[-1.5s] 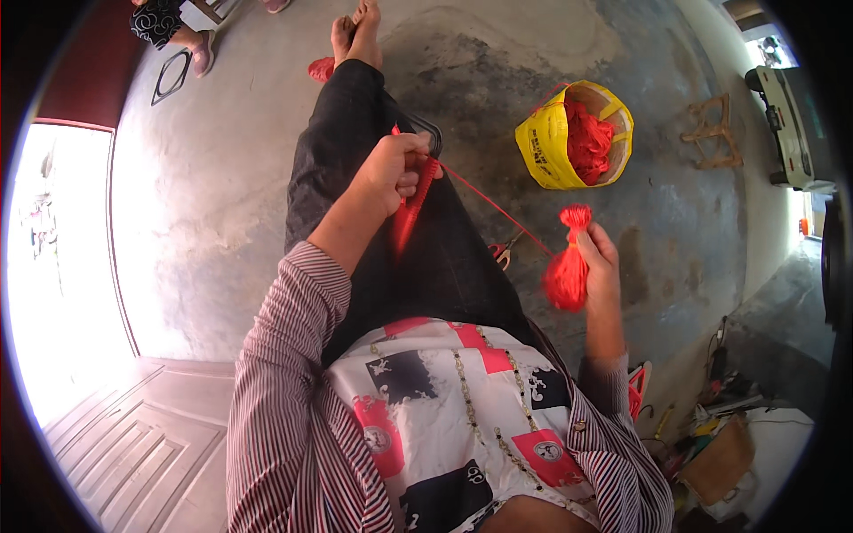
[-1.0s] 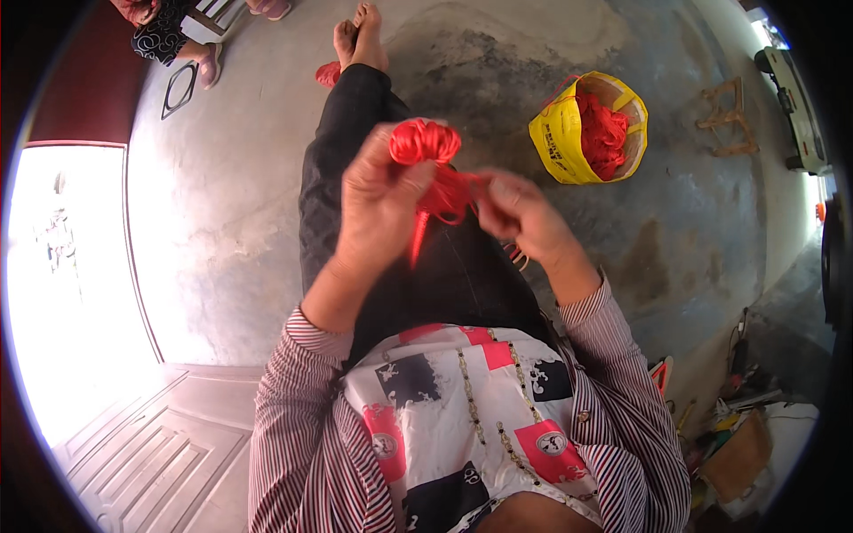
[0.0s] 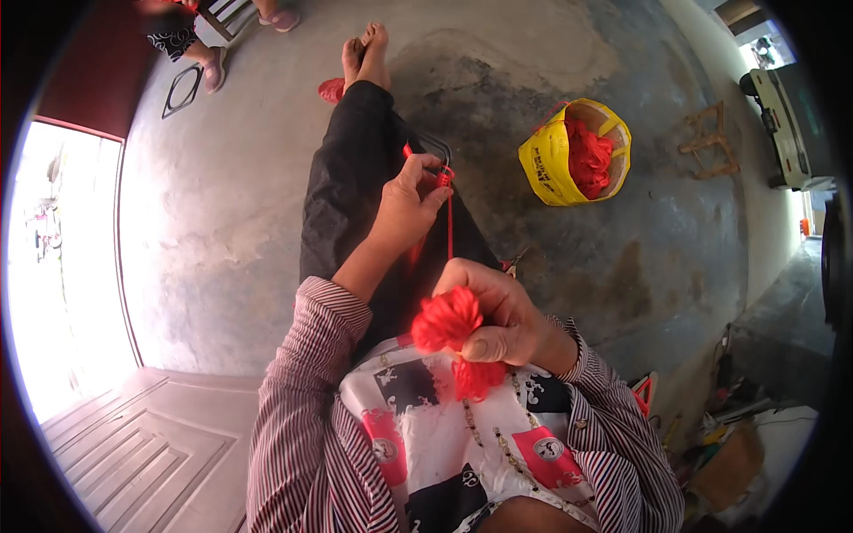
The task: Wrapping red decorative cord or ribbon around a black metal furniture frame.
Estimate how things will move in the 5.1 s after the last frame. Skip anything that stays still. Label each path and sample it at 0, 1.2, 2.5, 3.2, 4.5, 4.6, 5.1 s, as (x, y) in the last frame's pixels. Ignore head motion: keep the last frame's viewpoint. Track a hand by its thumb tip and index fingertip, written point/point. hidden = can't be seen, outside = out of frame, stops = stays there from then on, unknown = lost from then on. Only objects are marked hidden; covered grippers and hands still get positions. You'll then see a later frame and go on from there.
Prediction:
red cord bundle: (460, 340) (457, 152) (401, 243) (436, 231) (446, 229) (432, 233) (438, 230)
black metal frame partly wrapped in red cord: (429, 197) (434, 197) (407, 158) stops
left hand: (444, 189)/(439, 163) (415, 137)/(419, 151) (357, 63)/(358, 49) (373, 62)/(364, 41) (377, 63)/(365, 37) (352, 61)/(347, 38) (376, 64)/(362, 36)
right hand: (461, 354)/(443, 314) (474, 157)/(472, 137) (396, 237)/(388, 222) (434, 223)/(433, 211) (435, 223)/(432, 208) (427, 223)/(424, 210) (434, 220)/(431, 207)

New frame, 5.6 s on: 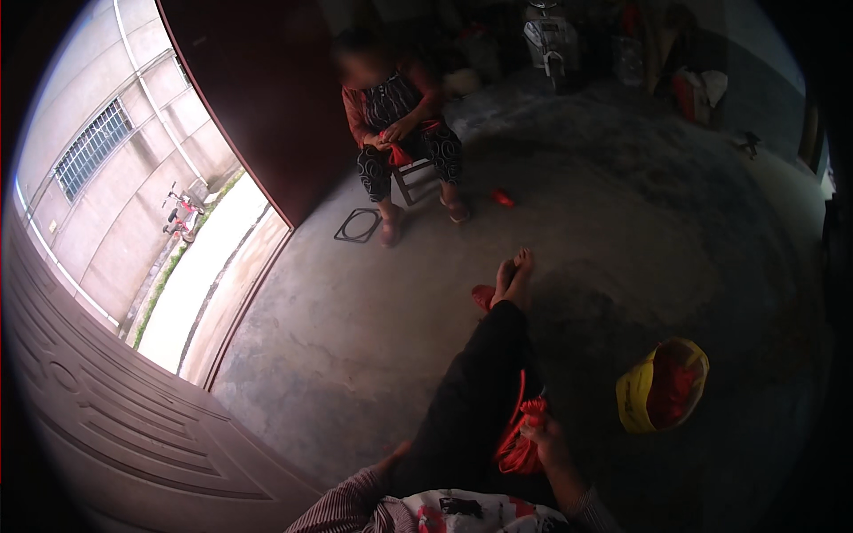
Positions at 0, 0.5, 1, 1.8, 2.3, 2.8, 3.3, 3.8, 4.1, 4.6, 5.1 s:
red cord bundle: (524, 436) (523, 436) (520, 438) (546, 453) (495, 438) (509, 444) (556, 457) (567, 425) (554, 420) (556, 431) (599, 440)
black metal frame partly wrapped in red cord: (521, 398) (521, 398) (521, 398) (521, 398) (521, 398) (521, 398) (521, 398) (521, 398) (523, 401) (516, 414) (511, 417)
left hand: (511, 286)/(509, 261) (508, 285)/(506, 259) (507, 283)/(502, 258) (482, 445)/(578, 414) (503, 282)/(508, 259) (470, 247)/(477, 254) (519, 265)/(519, 266) (507, 374)/(521, 364) (531, 396)/(541, 397) (536, 397)/(542, 400) (409, 314)/(404, 303)
right hand: (523, 429)/(525, 418) (524, 428)/(524, 417) (521, 429)/(524, 421) (525, 428)/(526, 420) (521, 431)/(522, 423) (529, 436)/(535, 435) (554, 449)/(560, 445) (572, 413)/(570, 411) (546, 412)/(546, 413) (549, 422)/(552, 420) (618, 419)/(602, 420)

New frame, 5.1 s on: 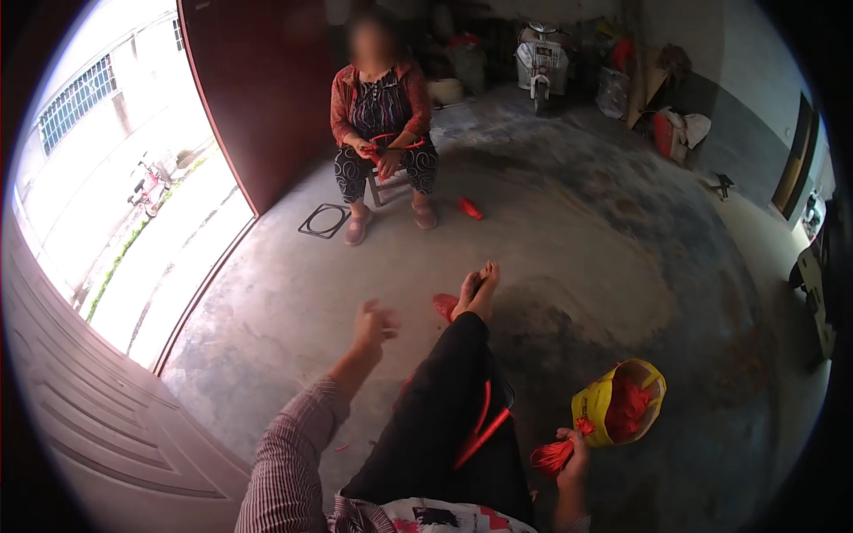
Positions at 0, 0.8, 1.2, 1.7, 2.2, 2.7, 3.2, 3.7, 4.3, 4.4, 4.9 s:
red cord bundle: (560, 450) (526, 425) (505, 415) (467, 375) (495, 390) (500, 485) outside (493, 394) (665, 437) (642, 470) (586, 459)
black metal frame partly wrapped in red cord: (486, 424) (486, 424) (486, 424) (486, 424) (500, 414) (504, 408) (503, 409) (506, 405) (506, 408) (504, 407) (505, 414)
left hand: (378, 312)/(373, 301) (513, 451)/(522, 420) (513, 416)/(520, 408) (482, 393)/(495, 385) (489, 396)/(496, 377) (499, 424)/(502, 402) (506, 414)/(504, 397) (490, 367)/(490, 380) (503, 388)/(500, 396) (501, 391)/(500, 394) (486, 403)/(488, 401)
right hand: (579, 431)/(563, 432) (526, 429)/(536, 398) (529, 429)/(511, 408) (542, 413)/(532, 411) (509, 402)/(515, 390) (534, 493)/(536, 472) outside (504, 409)/(507, 391) (671, 437)/(654, 441) (651, 468)/(635, 474) (588, 461)/(578, 461)

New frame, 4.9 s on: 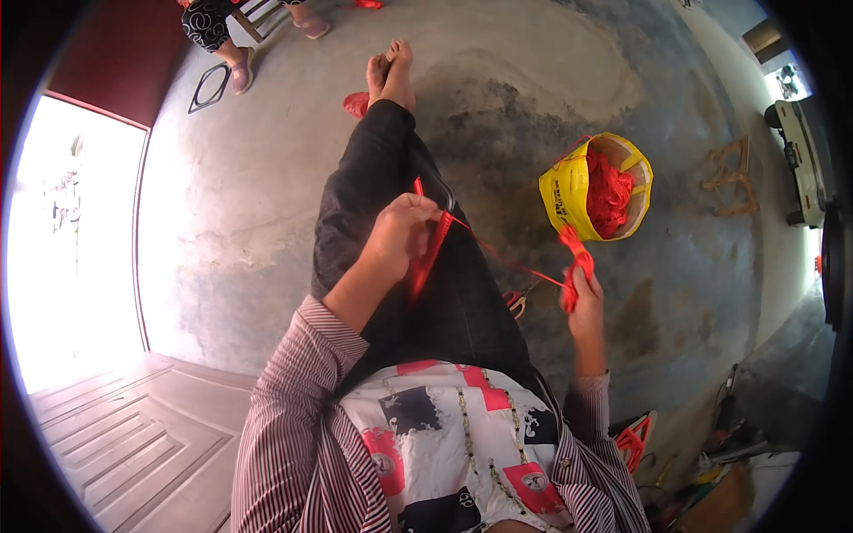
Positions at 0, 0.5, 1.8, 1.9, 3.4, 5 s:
red cord bundle: (576, 266) (454, 226) (514, 245) (505, 260) (659, 253) (456, 204)
left hand: (429, 212)/(431, 208) (449, 209)/(466, 197) (451, 202)/(458, 212) (451, 206)/(460, 213) (442, 193)/(448, 199) (437, 212)/(433, 197)
right hand: (578, 270)/(567, 270) (483, 256)/(447, 240) (490, 237)/(494, 227) (483, 263)/(485, 251) (675, 226)/(656, 213) (468, 215)/(470, 193)

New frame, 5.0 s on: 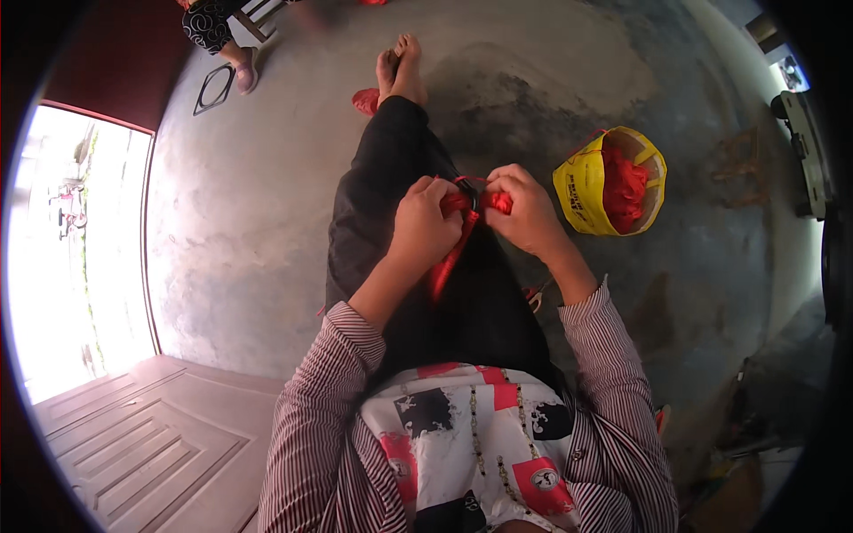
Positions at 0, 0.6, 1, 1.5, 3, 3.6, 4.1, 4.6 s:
red cord bundle: (475, 201) (497, 417) (597, 403) (451, 196) (406, 195) (563, 323) (550, 375) (445, 198)
left hand: (456, 210)/(452, 194) (480, 227)/(474, 216) (482, 197)/(480, 183) (433, 169)/(438, 177) (429, 209)/(443, 191) (472, 230)/(462, 221) (472, 204)/(474, 196) (427, 170)/(431, 183)
right hand: (487, 213)/(488, 189) (483, 435)/(489, 394) (621, 387)/(605, 368) (465, 214)/(470, 186) (472, 219)/(470, 193) (599, 289)/(555, 260) (569, 390)/(559, 361) (468, 209)/(470, 193)

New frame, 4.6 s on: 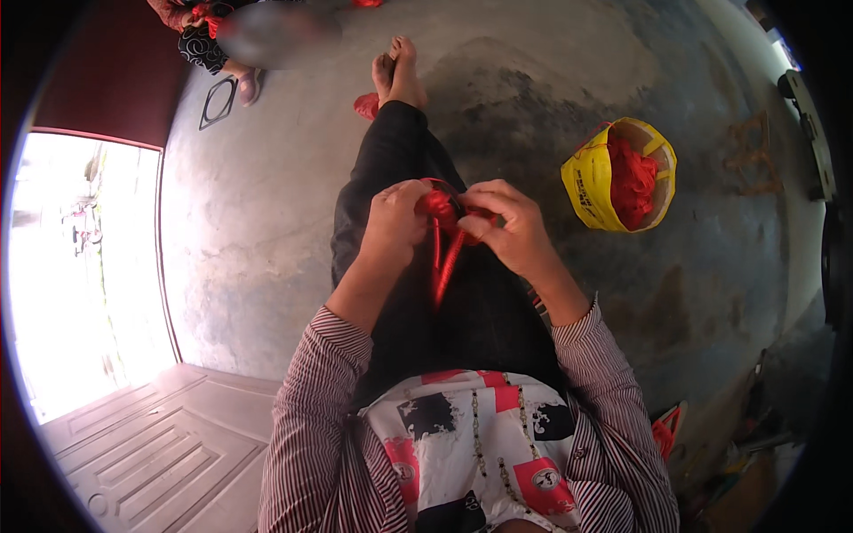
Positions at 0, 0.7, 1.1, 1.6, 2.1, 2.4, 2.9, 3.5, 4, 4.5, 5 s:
red cord bundle: (444, 207) (622, 312) (529, 282) (383, 189) (496, 204) (598, 260) (576, 266) (522, 260) (523, 258) (522, 254) (520, 235)
black metal frame partly wrapped in red cord: (448, 248) (448, 248) (452, 240) (452, 240) (450, 240) (457, 235) (460, 215) (462, 209) (461, 209) (461, 206) (455, 203)
left hand: (424, 178)/(429, 192) (426, 192)/(451, 215) (500, 293)/(486, 259) (415, 214)/(433, 188) (460, 221)/(455, 207) (477, 238)/(478, 236) (482, 252)/(480, 242) (486, 250)/(485, 238) (485, 249)/(484, 238) (484, 247)/(483, 235) (477, 249)/(476, 234)
right hand: (468, 216)/(469, 199) (654, 281)/(634, 272) (549, 264)/(532, 261) (500, 205)/(486, 193) (523, 205)/(523, 199) (647, 246)/(633, 217) (592, 230)/(588, 234) (512, 241)/(511, 245) (511, 240)/(511, 242) (510, 238)/(511, 240) (508, 215)/(501, 203)

